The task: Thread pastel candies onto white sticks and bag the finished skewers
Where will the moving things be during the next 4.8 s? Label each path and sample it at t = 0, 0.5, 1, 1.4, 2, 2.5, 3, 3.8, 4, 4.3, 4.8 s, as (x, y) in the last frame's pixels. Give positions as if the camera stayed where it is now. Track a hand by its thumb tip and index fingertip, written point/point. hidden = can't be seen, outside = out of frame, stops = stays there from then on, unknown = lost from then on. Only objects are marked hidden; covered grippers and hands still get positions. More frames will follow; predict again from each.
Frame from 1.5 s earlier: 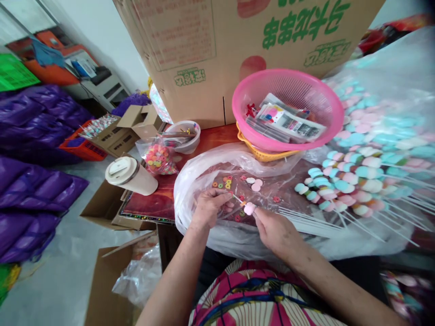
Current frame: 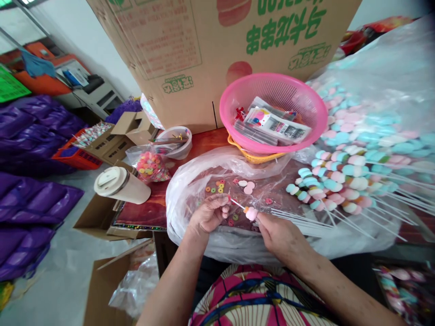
white stick: (256, 216) (257, 214) (252, 185) (268, 190) (267, 215) (267, 219) (256, 217) (257, 213) (255, 218) (255, 218) (256, 213)
pink macaron candy: (251, 214) (253, 211) (249, 181) (264, 183) (262, 210) (262, 217) (251, 214) (253, 209) (250, 214) (250, 214) (251, 209)
pink and white macaron candy: (243, 183) (243, 183) (242, 185) (242, 187) (234, 196) (239, 201) (243, 208) (245, 199) (242, 206) (240, 207) (242, 202)
orange candy ring: (246, 210) (248, 208) (255, 193) (262, 178) (256, 206) (256, 213) hidden hidden hidden hidden hidden
red candy ring: (229, 197) (233, 198) (244, 177) (259, 175) (253, 204) (254, 211) (251, 210) (247, 210) (246, 210) (244, 210) (245, 205)
left hand: (229, 200)/(228, 198) (235, 199)/(233, 196) (241, 183)/(241, 183) (245, 187)/(242, 181) (241, 199)/(237, 192) (240, 209)/(242, 199) (248, 216)/(247, 205) (227, 192)/(225, 186) (218, 195)/(221, 192) (224, 204)/(224, 197) (228, 200)/(232, 196)
right hand: (259, 221)/(252, 221) (260, 221)/(255, 222) (250, 186)/(248, 188) (258, 190)/(258, 192) (265, 217)/(267, 227) (273, 226)/(265, 221) (260, 219)/(256, 224) (255, 215)/(255, 225) (258, 218)/(262, 230) (258, 221)/(256, 227) (258, 218)/(255, 221)

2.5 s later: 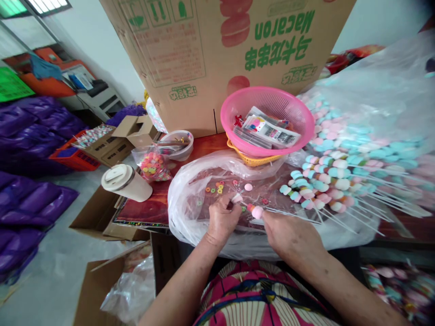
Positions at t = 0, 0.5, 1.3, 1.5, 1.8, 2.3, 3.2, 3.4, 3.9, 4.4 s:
white stick: (262, 215) (252, 214) (253, 210) (251, 214) (251, 215) (252, 210) (253, 215) (253, 215) (257, 214) (279, 211)
pink macaron candy: (258, 213) (248, 211) (250, 206) (247, 210) (247, 211) (248, 207) (248, 212) (247, 212) (252, 212) (275, 207)
pink and white macaron candy: (237, 198) (240, 206) (242, 198) (239, 203) (238, 205) (239, 200) (238, 204) (237, 204) (242, 204) (266, 198)
orange candy ring: (252, 209) hidden hidden hidden hidden hidden (243, 209) (243, 209) (248, 208) hidden
red candy ring: (250, 207) (248, 207) (244, 207) (243, 207) (242, 208) (243, 204) (242, 207) (242, 207) (247, 207) (270, 202)
yellow candy ring: hidden hidden hidden hidden (225, 195) (231, 194) (230, 198) (231, 199) (236, 199) (261, 192)
left hand: (238, 206)/(240, 197) (245, 212)/(244, 202) (226, 190)/(224, 185) (217, 194)/(220, 191) (223, 202)/(223, 195) (226, 198)/(230, 194) (227, 195)/(226, 193) (225, 195)/(224, 196) (233, 194)/(232, 196) (255, 190)/(253, 189)
right hand: (268, 220)/(261, 217) (256, 216)/(253, 221) (251, 211)/(252, 221) (254, 214)/(258, 225) (254, 218)/(252, 224) (254, 215)/(251, 219) (254, 217)/(255, 227) (254, 217)/(254, 226) (258, 218)/(257, 228) (277, 213)/(280, 222)

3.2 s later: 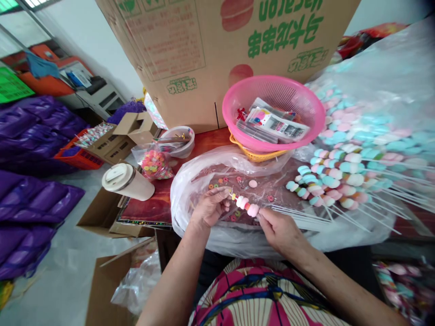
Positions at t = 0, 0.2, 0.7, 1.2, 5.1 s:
white stick: (258, 214) (258, 214) (263, 213) (286, 209) (260, 203)
pink macaron candy: (253, 210) (253, 210) (258, 210) (281, 205) (252, 200)
pink and white macaron candy: (242, 202) (242, 202) (247, 202) (272, 195) (242, 196)
red candy ring: (247, 206) (247, 206) (252, 205) (276, 200) (246, 198)
yellow candy ring: (234, 197) (235, 198) (241, 197) (266, 189) (237, 194)
left hand: (232, 194)/(230, 191) (229, 194)/(228, 195) (237, 193)/(236, 195) (260, 187)/(258, 186) (232, 196)/(233, 193)
right hand: (260, 216)/(260, 226) (260, 216)/(260, 225) (264, 217)/(263, 227) (284, 211)/(287, 220) unknown

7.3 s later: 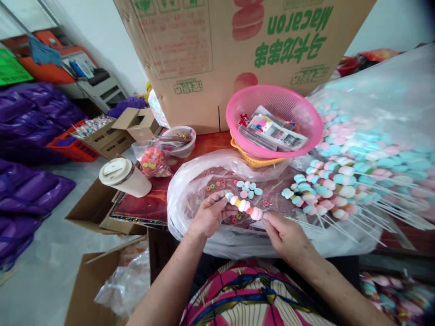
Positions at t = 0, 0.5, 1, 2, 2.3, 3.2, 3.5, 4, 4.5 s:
white stick: (262, 217) (265, 223) (259, 222) (262, 224) (260, 225) (256, 227) (259, 221) (325, 198) hidden
pink macaron candy: (256, 214) (259, 220) (253, 218) (255, 220) (252, 222) (250, 220) (254, 216) (316, 194) hidden
pink and white macaron candy: (245, 206) (248, 212) (244, 211) (245, 210) (243, 210) (242, 209) (245, 206) (305, 187) hidden
blue and pink macaron candy: (230, 197) (237, 205) (236, 206) (237, 203) (235, 202) (236, 198) (239, 198) (294, 181) hidden
left hand: (230, 199)/(231, 193) (232, 208)/(238, 198) (232, 206)/(237, 199) (237, 211)/(238, 196) (245, 211)/(241, 198) (228, 182)/(239, 193) (236, 181)/(242, 191) (231, 196)/(229, 196) (246, 193)/(244, 197)
right hand: (265, 222)/(264, 230) (269, 228)/(265, 231) (262, 226)/(257, 229) (262, 224)/(273, 243) (257, 228)/(269, 247) (251, 223)/(260, 243) (261, 218)/(264, 232) (326, 206)/(323, 206) (293, 211)/(297, 220)

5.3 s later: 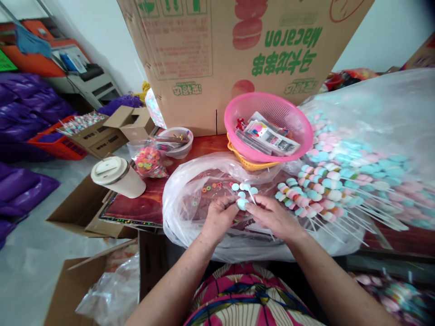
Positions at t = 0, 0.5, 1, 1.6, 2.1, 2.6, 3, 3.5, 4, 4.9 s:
white stick: (262, 216) (261, 213) (260, 229) (256, 221) (247, 215) (243, 214) (241, 213) (245, 212) stops
blue and pink macaron candy: (242, 204) (240, 206) (244, 209) (236, 206) (227, 200) (232, 207) (236, 209) (240, 209) stops
green candy ring: hidden hidden hidden hidden hidden hidden hidden (221, 193) (224, 198) (237, 208)
left hand: (244, 203)/(246, 201) (244, 211)/(240, 204) (247, 216)/(246, 208) (243, 212)/(240, 205) (231, 204)/(227, 199) (232, 213)/(235, 205) (237, 213)/(238, 204) (220, 196)/(222, 195) (227, 202)/(224, 199) (210, 189)/(210, 193)
right hand: (243, 204)/(243, 209) (244, 208)/(241, 205) (244, 203)/(248, 211) (238, 205)/(242, 207) (248, 219)/(239, 210) (247, 221)/(241, 218) (250, 217)/(244, 218) (248, 217)/(244, 219) (250, 222)/(243, 220) (244, 215)/(248, 228)

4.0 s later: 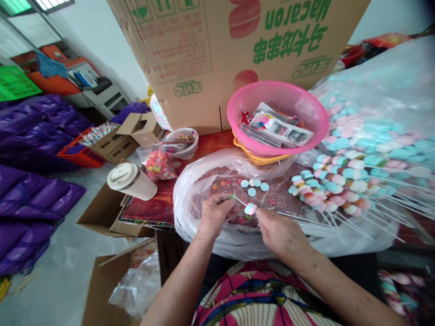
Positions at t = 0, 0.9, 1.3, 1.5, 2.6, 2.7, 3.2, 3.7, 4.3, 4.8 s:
white stick: (256, 212) (256, 212) (255, 212) (253, 210) (270, 185) (265, 186) (268, 194) (270, 212) (268, 214) (261, 212)
blue and pink macaron candy: (251, 209) (251, 208) (250, 210) (248, 207) (265, 181) (259, 184) (265, 186) (264, 209) (262, 210) (256, 208)
green candy ring: (232, 197) (247, 206) (246, 207) (244, 204) (260, 180) (261, 180) (263, 182) (259, 205) (257, 206) (252, 206)
blue macaron candy: (252, 192) (252, 192) (252, 192) (252, 192) (250, 196) (247, 198) (257, 195) (242, 192) (244, 195) (245, 201)
left hand: (236, 200)/(233, 198) (218, 187)/(219, 192) (217, 194)/(221, 190) (229, 192)/(226, 189) (251, 196)/(248, 194) (249, 196)/(246, 195) (255, 195)/(255, 190) (247, 194)/(242, 187) (246, 202)/(245, 192) (246, 206)/(246, 198)
right hand: (262, 220)/(255, 217) (255, 212)/(260, 226) (255, 214)/(258, 226) (254, 214)/(255, 223) (269, 188)/(268, 191) (267, 189)/(264, 189) (257, 195)/(257, 195) (270, 214)/(272, 226) (271, 219)/(270, 226) (266, 219)/(261, 219)

